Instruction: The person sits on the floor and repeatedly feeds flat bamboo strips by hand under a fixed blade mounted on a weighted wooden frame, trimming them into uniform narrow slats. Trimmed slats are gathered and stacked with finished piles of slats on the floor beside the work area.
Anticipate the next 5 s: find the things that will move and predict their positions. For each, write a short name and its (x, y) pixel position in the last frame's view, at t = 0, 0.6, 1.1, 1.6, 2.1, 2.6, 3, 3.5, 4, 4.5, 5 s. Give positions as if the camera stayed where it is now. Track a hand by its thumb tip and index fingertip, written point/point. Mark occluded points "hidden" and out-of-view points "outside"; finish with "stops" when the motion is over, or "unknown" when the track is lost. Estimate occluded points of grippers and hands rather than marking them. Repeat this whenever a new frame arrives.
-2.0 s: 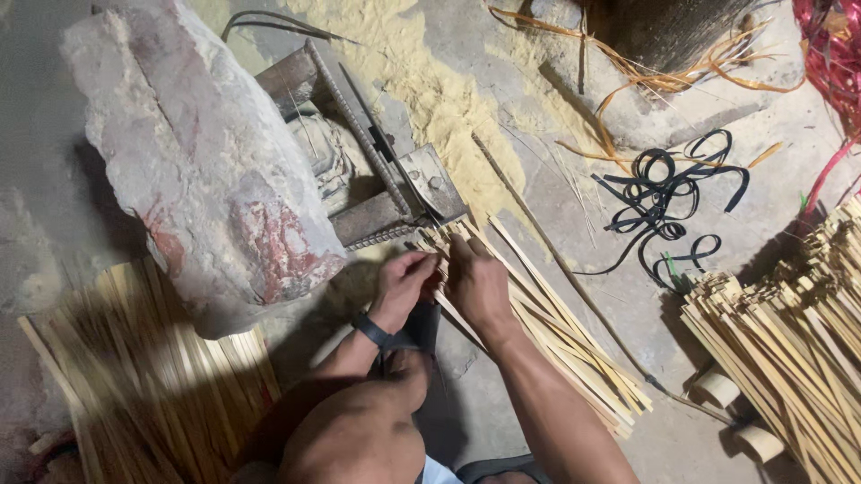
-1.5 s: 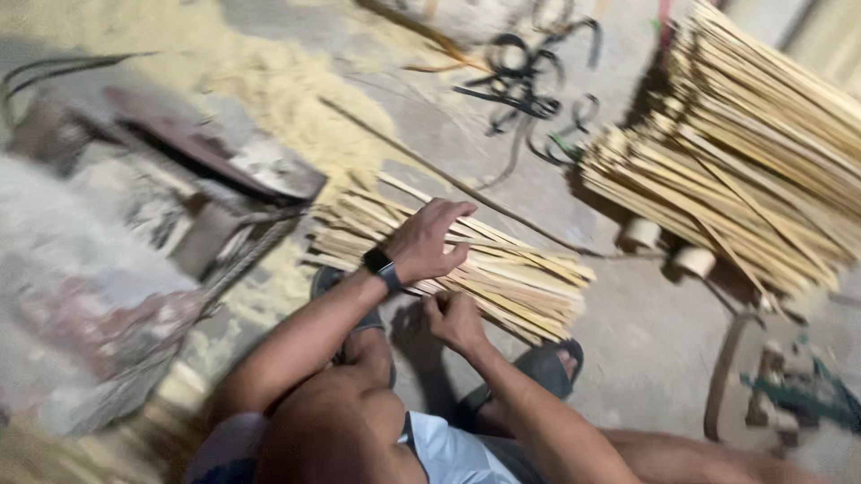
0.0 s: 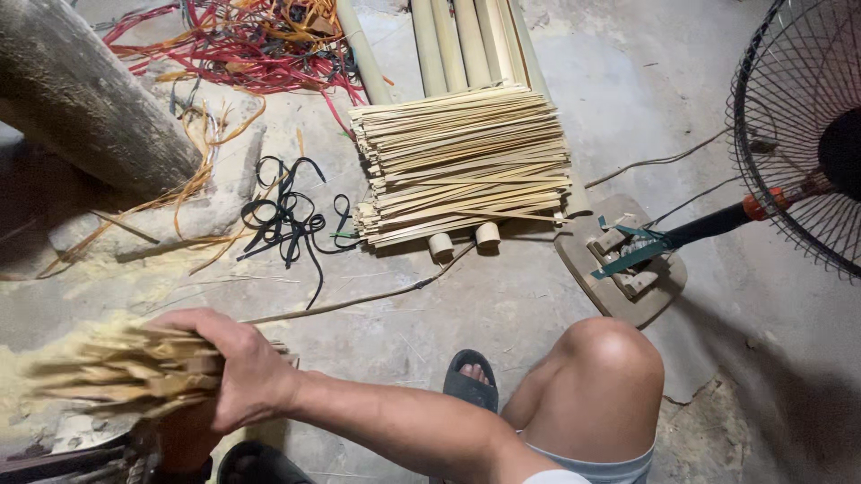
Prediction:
bundle of bamboo slats: (155, 370) (171, 408) (270, 397) (277, 422) (260, 426) (262, 426) (260, 428) (279, 424) (264, 423) (267, 424) (273, 423)
left hand: (217, 368)/(191, 347) (178, 399)/(154, 376) (196, 403)/(187, 391) (207, 416)/(213, 395) (187, 429)/(181, 411) (190, 426)/(188, 415) (189, 423)/(186, 418) (204, 418)/(206, 412) (187, 416)/(185, 410) (192, 420)/(195, 414) (196, 417)/(198, 409)
right hand: (178, 425)/(164, 333) (274, 433)/(222, 342) (330, 417)/(305, 371) (242, 398)/(248, 400) (204, 387)/(199, 387) (201, 393)/(197, 379) (240, 404)/(244, 402) (178, 400)/(165, 399) (230, 395)/(227, 393) (223, 380)/(213, 379) (197, 393)/(179, 385)

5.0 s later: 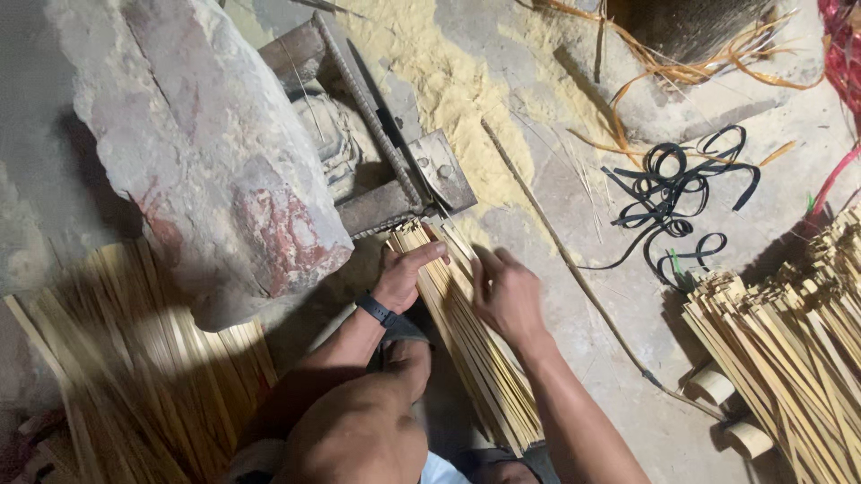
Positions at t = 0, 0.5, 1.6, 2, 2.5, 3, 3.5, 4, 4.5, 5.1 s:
single pale bamboo slat: (464, 250) (550, 300) stops
right hand: (478, 266)/(477, 242) (456, 248)/(457, 229) (473, 291)/(473, 290) (480, 263)/(477, 256) (479, 277)/(482, 258) (481, 270)/(477, 257) (470, 288)/(475, 272) (452, 240)/(453, 223) (483, 285)/(480, 272) (473, 278)/(482, 261)

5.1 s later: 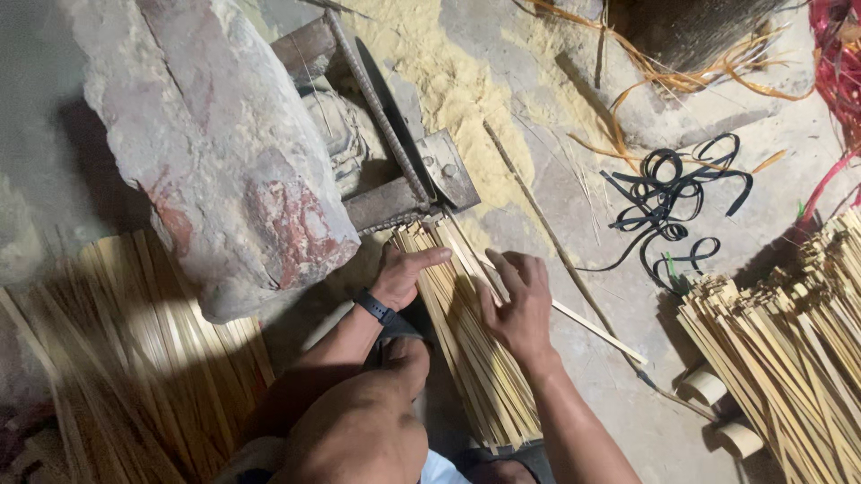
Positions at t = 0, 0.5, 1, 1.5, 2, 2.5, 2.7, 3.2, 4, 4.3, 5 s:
right hand: (475, 277)/(484, 260) (467, 246)/(468, 243) (472, 295)/(476, 285) (478, 263)/(472, 258) (460, 232)/(462, 235) (487, 288)/(485, 274) (481, 270)/(480, 258) (479, 286)/(485, 262) (479, 281)/(483, 262) (485, 279)/(483, 266) (480, 292)/(479, 278)

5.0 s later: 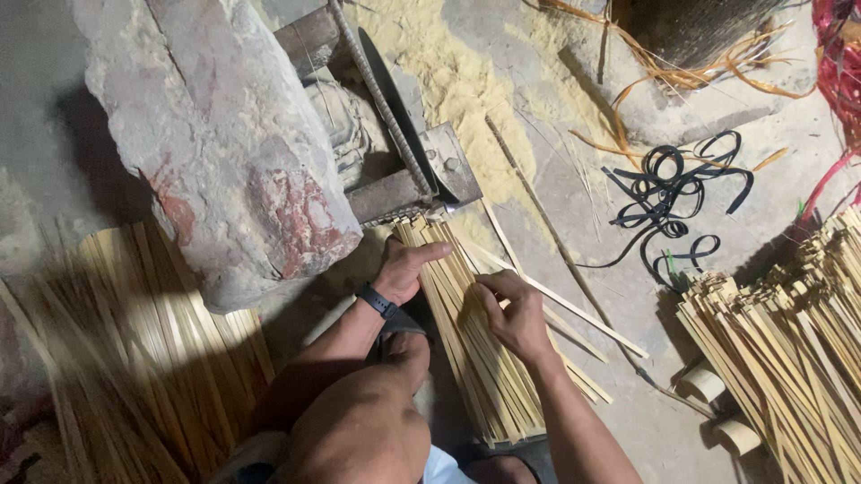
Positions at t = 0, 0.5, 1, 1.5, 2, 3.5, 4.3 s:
right hand: (480, 287)/(480, 273) (489, 277)/(489, 267) (472, 241)/(473, 237) (492, 271)/(486, 256) (485, 273)/(491, 253) (482, 265)/(480, 252) (484, 264)/(480, 250)

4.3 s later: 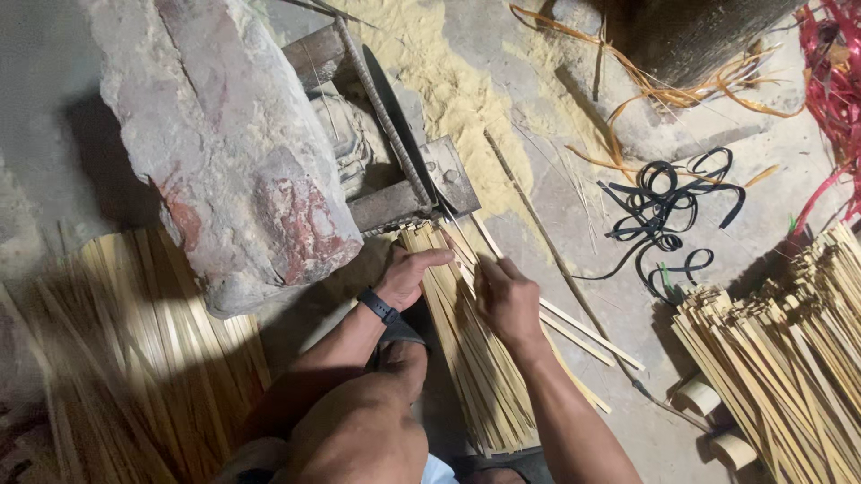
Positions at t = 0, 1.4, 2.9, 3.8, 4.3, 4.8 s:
right hand: (481, 274)/(477, 260) (458, 232)/(456, 242) (479, 268)/(473, 259) (472, 262)/(467, 254) (483, 292)/(482, 268) (472, 261)/(471, 247)

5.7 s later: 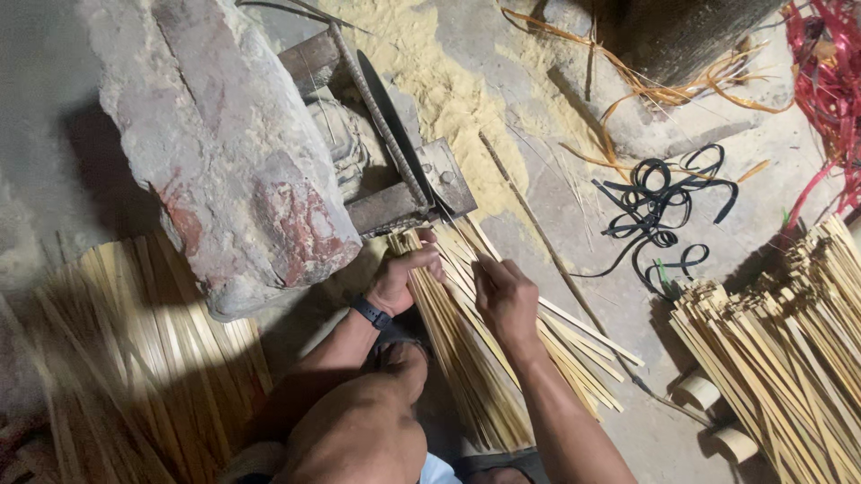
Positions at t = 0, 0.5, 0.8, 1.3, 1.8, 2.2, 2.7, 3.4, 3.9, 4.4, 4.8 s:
right hand: (478, 266)/(478, 255) (477, 292)/(488, 273) (476, 298)/(473, 292) (480, 279)/(476, 269) (476, 271)/(483, 254) (462, 248)/(459, 237) (478, 286)/(475, 275) (474, 295)/(471, 279) (470, 261)/(467, 251) (479, 290)/(480, 267) (480, 282)/(479, 262)

